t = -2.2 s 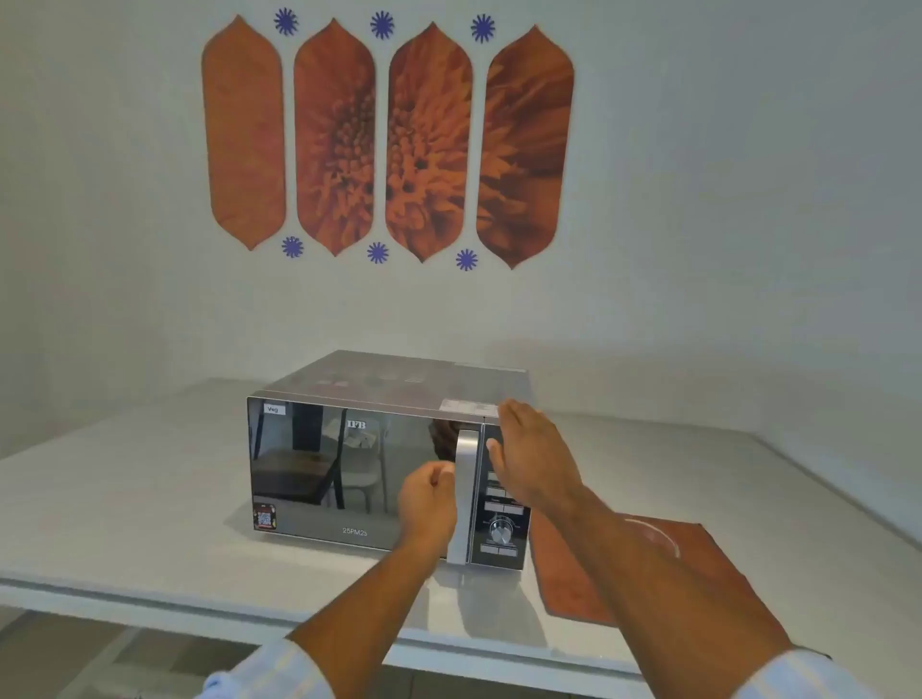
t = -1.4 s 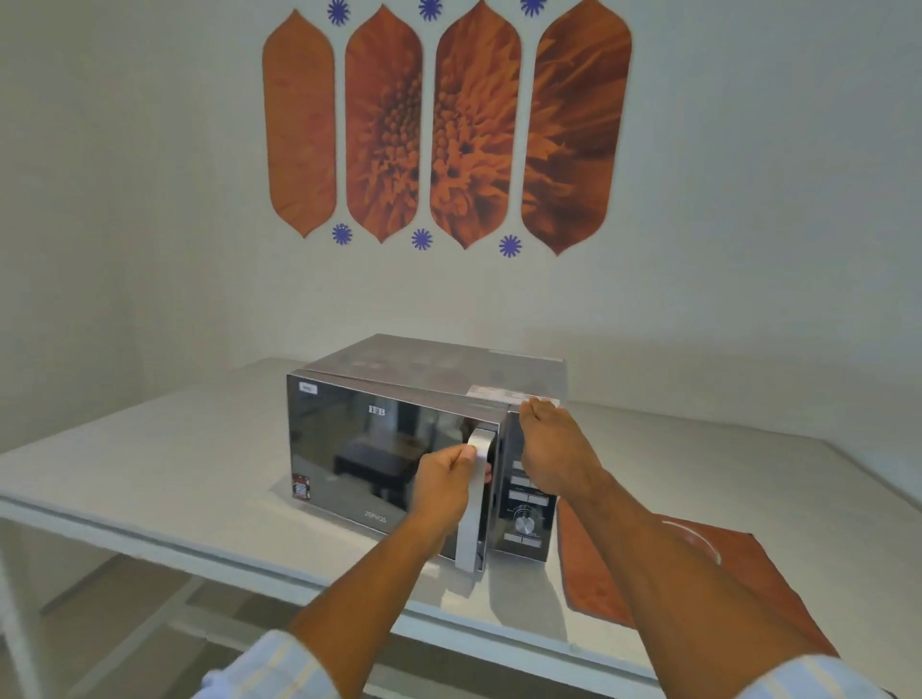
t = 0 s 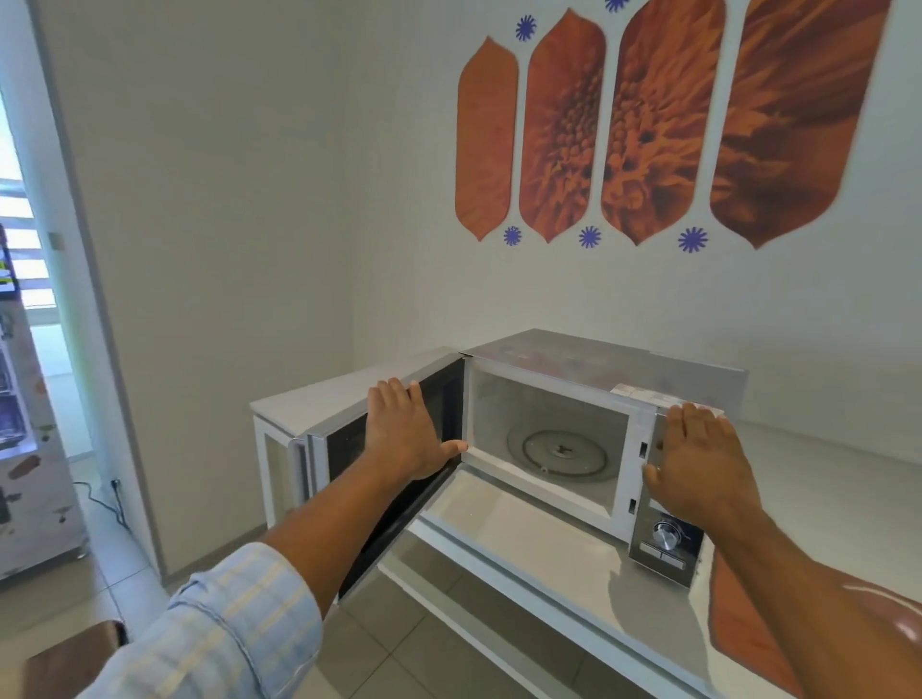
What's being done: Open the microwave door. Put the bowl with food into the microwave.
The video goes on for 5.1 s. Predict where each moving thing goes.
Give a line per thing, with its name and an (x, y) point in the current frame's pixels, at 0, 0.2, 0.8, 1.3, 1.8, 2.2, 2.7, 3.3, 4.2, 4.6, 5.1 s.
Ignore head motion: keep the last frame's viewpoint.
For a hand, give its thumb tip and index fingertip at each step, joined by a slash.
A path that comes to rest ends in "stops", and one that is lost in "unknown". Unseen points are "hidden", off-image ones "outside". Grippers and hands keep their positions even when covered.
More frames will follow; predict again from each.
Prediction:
microwave door with silver handle: (392, 468) (383, 461) (372, 451) stops
small glass bowl of yellow food: (889, 617) (889, 617) (889, 617) (889, 617) (889, 617) (901, 622) (899, 625) (788, 604) (542, 482) (542, 433) (555, 438)
left hand: (465, 441)/(409, 377) (451, 434)/(396, 376) (432, 406)/(385, 367) (594, 408)/(562, 354) (867, 473)/(854, 447) (856, 543)/(869, 570) (845, 552)/(867, 585) (739, 548)/(772, 564) (509, 448)/(536, 452) (514, 394)/(546, 404) (531, 389)/(544, 411)
right hand: (645, 461)/(676, 409) (636, 461)/(679, 411) (628, 448)/(677, 407) (701, 437)/(773, 400) outside outside outside (844, 604)/(852, 593) (576, 475)/(590, 471) (573, 421)/(566, 423) (585, 416)/(588, 421)

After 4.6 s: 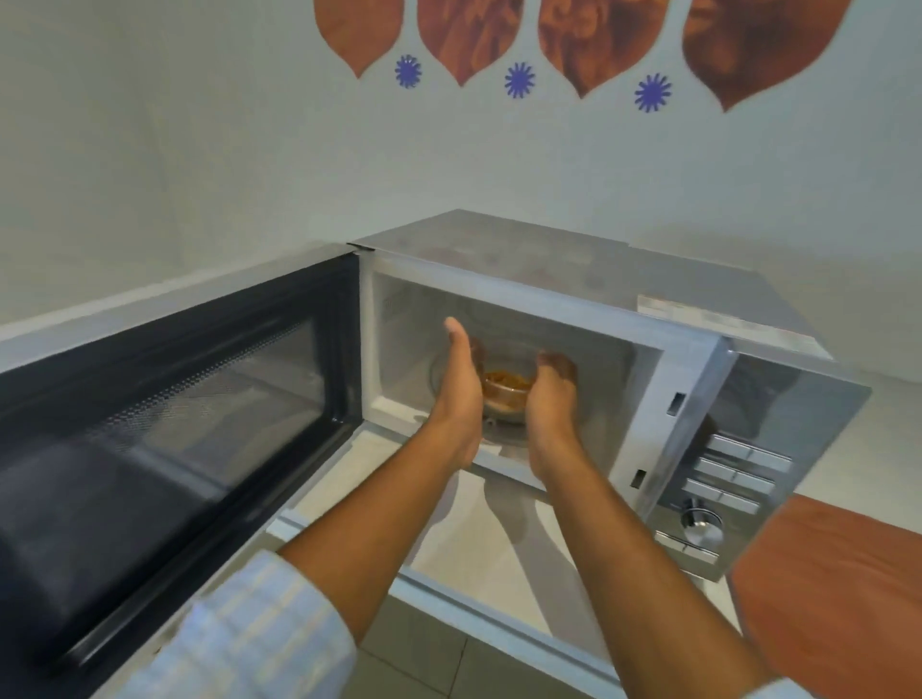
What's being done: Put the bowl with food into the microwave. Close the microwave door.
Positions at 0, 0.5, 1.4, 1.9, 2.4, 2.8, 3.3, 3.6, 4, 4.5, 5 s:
microwave door with silver handle: (180, 440) (180, 440) (180, 440) (180, 440) (180, 440) (180, 440) (211, 454) (243, 488) (384, 478) (468, 423) (481, 398)
left hand: (454, 318)/(500, 330) (473, 305)/(483, 335) (457, 306)/(457, 317) (447, 371)/(416, 346) (386, 426)/(384, 321) (220, 312)/(228, 268) (179, 407)/(162, 327) (201, 360)/(107, 448) (432, 409)/(442, 354) (614, 412)/(591, 317) (632, 396)/(609, 301)
right hand: (544, 356)/(528, 357) (547, 341)/(543, 345) (558, 336)/(582, 340) (536, 364)/(561, 355) (590, 392)/(636, 342) (768, 359)/(821, 323) (747, 403)/(790, 381) (751, 403)/(787, 378) (768, 394)/(781, 376) (803, 392)/(784, 369) (751, 372)/(769, 365)

